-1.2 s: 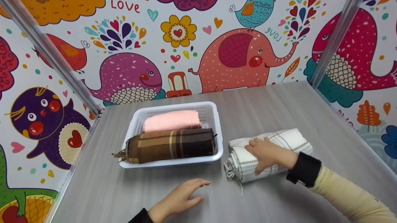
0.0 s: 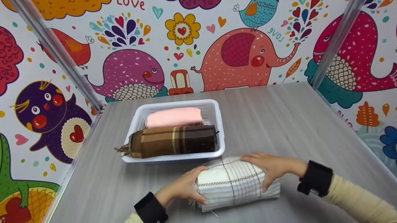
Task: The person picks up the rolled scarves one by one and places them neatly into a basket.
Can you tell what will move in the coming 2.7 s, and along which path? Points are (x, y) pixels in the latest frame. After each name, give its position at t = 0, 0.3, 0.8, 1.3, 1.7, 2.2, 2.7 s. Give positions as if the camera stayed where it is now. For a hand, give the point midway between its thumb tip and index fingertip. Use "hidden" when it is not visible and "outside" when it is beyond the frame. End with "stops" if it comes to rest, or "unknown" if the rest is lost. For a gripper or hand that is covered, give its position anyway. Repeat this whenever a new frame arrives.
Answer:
white plaid rolled scarf: (237, 183) (236, 177) (235, 175) (230, 172) (207, 133) (174, 105) hidden
left hand: (208, 187) (206, 182) (206, 183) (198, 181) (168, 136) (134, 99) unknown
right hand: (251, 177) (256, 163) (255, 160) (258, 155) (244, 112) (205, 89) unknown

